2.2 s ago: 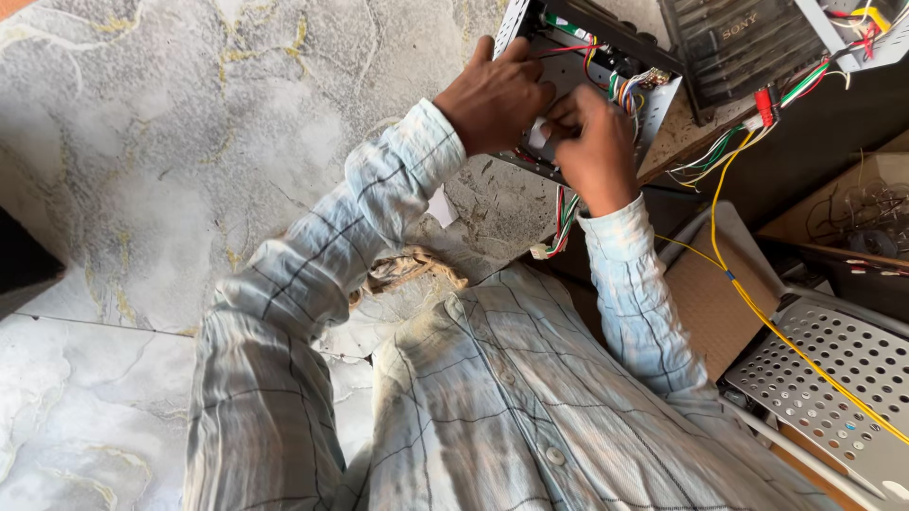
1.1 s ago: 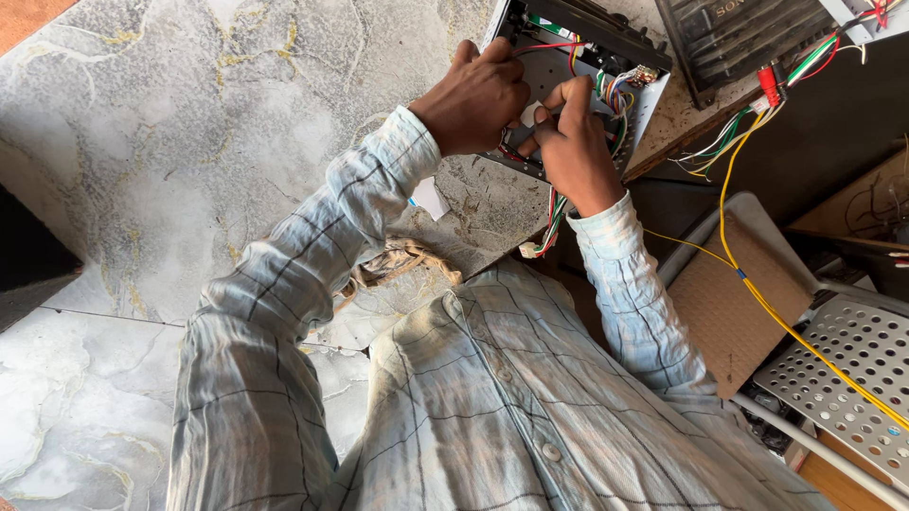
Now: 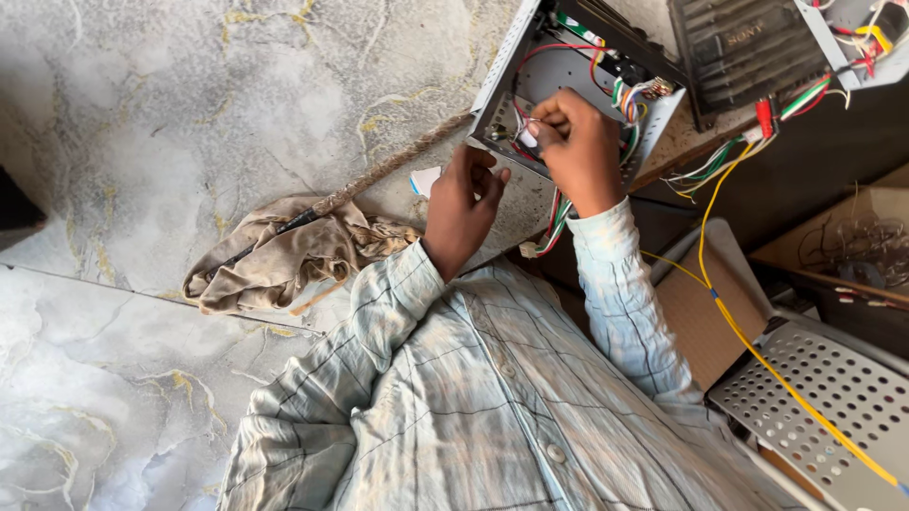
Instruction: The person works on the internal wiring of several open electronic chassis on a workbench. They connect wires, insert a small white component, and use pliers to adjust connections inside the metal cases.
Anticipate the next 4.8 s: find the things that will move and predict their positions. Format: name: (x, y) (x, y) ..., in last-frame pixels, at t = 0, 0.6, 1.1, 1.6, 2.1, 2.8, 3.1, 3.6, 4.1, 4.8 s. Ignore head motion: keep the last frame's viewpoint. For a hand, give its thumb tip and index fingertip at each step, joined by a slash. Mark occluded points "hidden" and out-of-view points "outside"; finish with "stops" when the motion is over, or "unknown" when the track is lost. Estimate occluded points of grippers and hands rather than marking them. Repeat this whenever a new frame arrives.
open metal chassis with red-taped transformer: (575, 88) (602, 79) (603, 78) (631, 66) (639, 65) (635, 71) stops
white paper scrap with blue edge: (426, 180) (426, 180) (426, 180) (426, 180) (426, 180) (426, 180) (452, 180) (446, 195) (430, 200) (426, 227)
small white paper piece: (528, 136) (544, 130) (540, 132) (555, 129) hidden hidden hidden hidden hidden hidden
left hand: (508, 170)/(485, 162) (527, 153)/(489, 144) (516, 146)/(481, 146) (532, 146)/(511, 71) (529, 148)/(515, 71) (447, 158)/(448, 135) (461, 202)/(436, 150) (443, 204)/(419, 157) (422, 197)/(387, 145) (433, 218)/(365, 157)
right hand: (532, 124)/(539, 116) (552, 119)/(558, 113) (550, 129)/(556, 128) (568, 134)/(575, 122) (568, 133)/(570, 120) (614, 124)/(614, 106) (551, 199)/(548, 188) (545, 283)/(541, 272) (582, 387)/(577, 376) (645, 466)/(646, 455)

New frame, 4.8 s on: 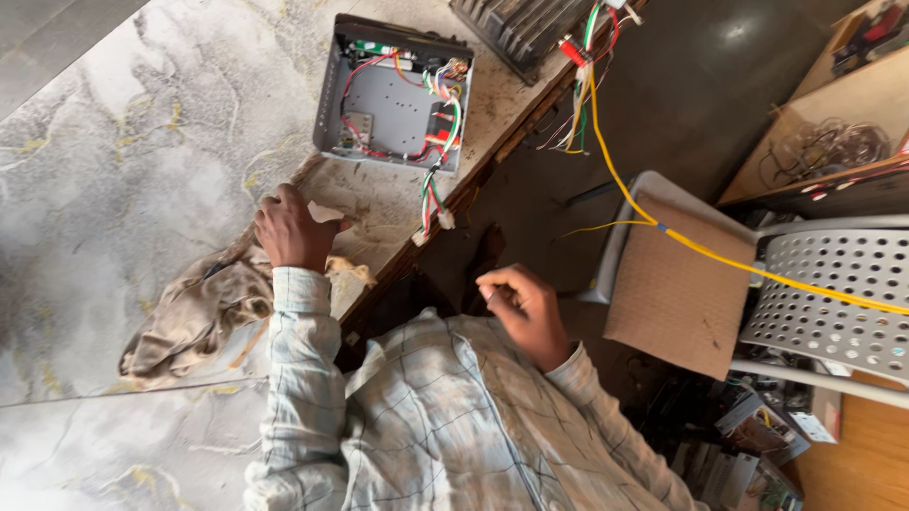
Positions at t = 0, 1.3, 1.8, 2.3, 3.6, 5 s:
open metal chassis with red-taped transformer: (392, 97) (427, 57) (302, 72) (193, 155) (152, 19) (152, 19)
white paper scrap with blue edge: (325, 214) (504, 163) (504, 134) outside hidden hidden
left hand: (347, 224)/(295, 202) (439, 119)/(441, 124) (291, 143)/(297, 149) (228, 212)/(242, 251) (498, 100)/(499, 57) (518, 40)/(525, 52)
right hand: (484, 291)/(481, 284) (526, 208)/(518, 206) (528, 198)/(523, 199) (527, 127)/(531, 113) (523, 107)/(526, 80) (536, 67)/(536, 26)

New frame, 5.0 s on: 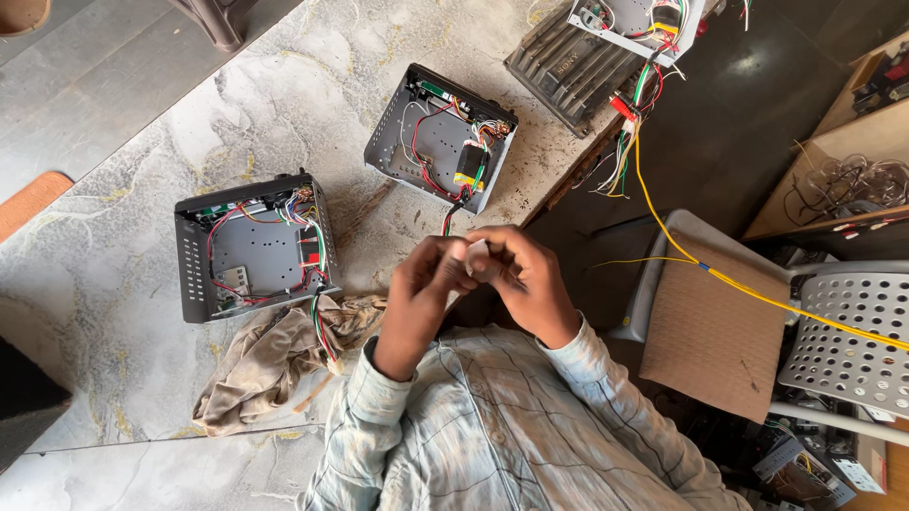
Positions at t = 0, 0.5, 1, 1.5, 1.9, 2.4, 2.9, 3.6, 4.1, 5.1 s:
white paper scrap with blue edge: (477, 250) (475, 253) (464, 252) (464, 251) (464, 250) (464, 250) (481, 227) (470, 239) (476, 249) (514, 258)
left hand: (461, 252)/(470, 248) (479, 257)/(473, 271) (468, 249)/(465, 272) (484, 254)/(454, 274) (474, 231)/(459, 216) (452, 241)/(454, 226) (467, 229)/(470, 210) (449, 244)/(459, 229) (457, 250)/(470, 236) (495, 273)/(484, 263)
right hand: (473, 266)/(475, 238) (480, 263)/(484, 251) (482, 271)/(478, 247) (483, 285)/(481, 256) (484, 253)/(494, 244) (471, 257)/(474, 248) (481, 243)/(481, 213) (502, 255)/(482, 230) (491, 257)/(485, 249) (512, 264)/(509, 264)

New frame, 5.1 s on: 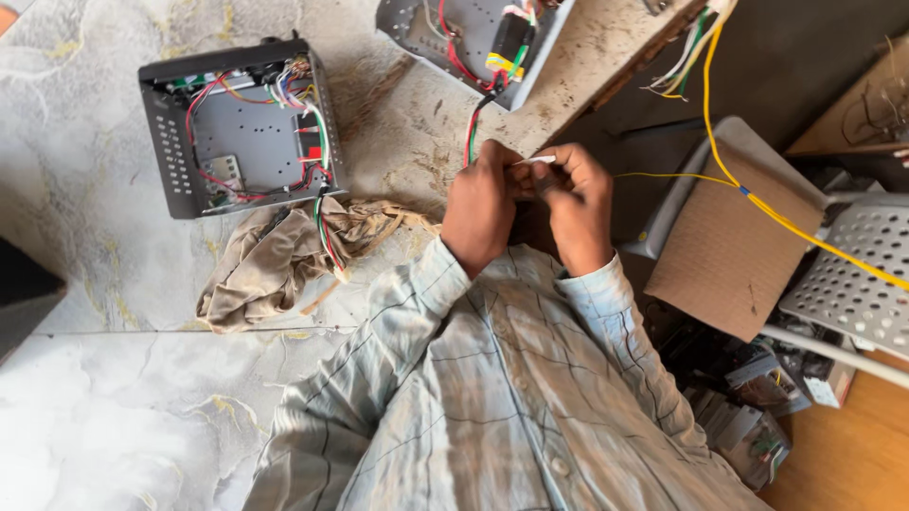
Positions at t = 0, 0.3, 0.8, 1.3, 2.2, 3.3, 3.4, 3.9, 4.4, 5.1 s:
open metal chassis with yellow-taped transformer: (473, 31) outside outside outside outside outside outside outside outside outside
white paper scrap with blue edge: (537, 160) (509, 74) (476, 32) (481, 24) (485, 34) (466, 24) (463, 24) (445, 25) (448, 10) (450, 8)
left hand: (516, 173)/(506, 163) (489, 99)/(474, 100) (469, 89)/(449, 83) (468, 84)/(451, 79) (483, 70)/(455, 62) (468, 48)/(446, 46) (459, 49)/(442, 47) (441, 52)/(425, 53) stops
right hand: (535, 166)/(531, 166) (515, 80)/(514, 75) (480, 26)/(476, 4) (485, 30)/outside (489, 26)/outside (465, 23)/outside (464, 23)/outside (445, 34)/(447, 3) (444, 22)/outside (439, 6)/outside

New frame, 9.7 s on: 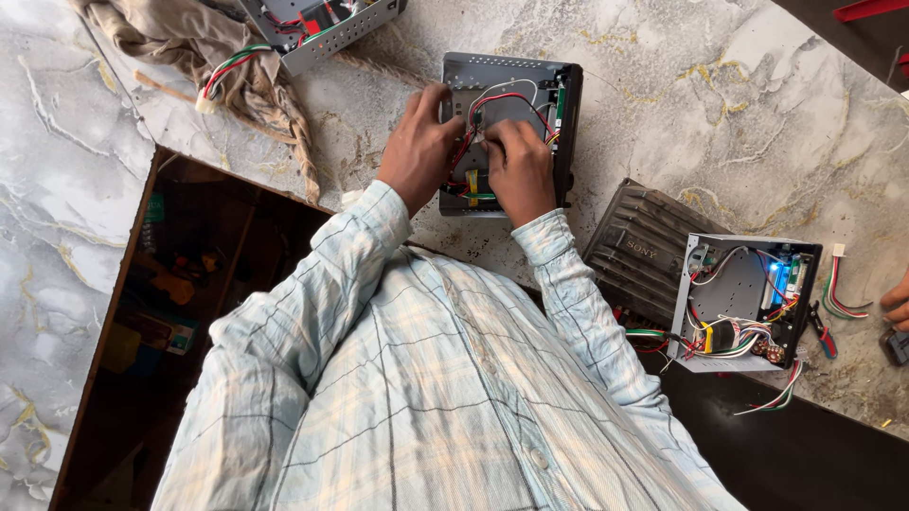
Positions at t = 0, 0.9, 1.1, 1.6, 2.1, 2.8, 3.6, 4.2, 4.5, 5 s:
left hand: (450, 142)/(456, 126) (472, 145)/(467, 122) (472, 146)/(466, 121) (445, 177)/(464, 132) (450, 165)/(461, 124) (443, 172)/(462, 125) (451, 173)/(466, 132) (458, 169)/(471, 125) (458, 173)/(470, 124) (458, 173)/(479, 132)
right hand: (482, 136)/(490, 130) (481, 133)/(493, 128) (482, 133)/(491, 125) (501, 174)/(489, 138) (499, 183)/(478, 147) (497, 176)/(484, 145) (502, 176)/(496, 151) (506, 177)/(501, 142) (502, 153)/(501, 130) (501, 141)/(506, 132)

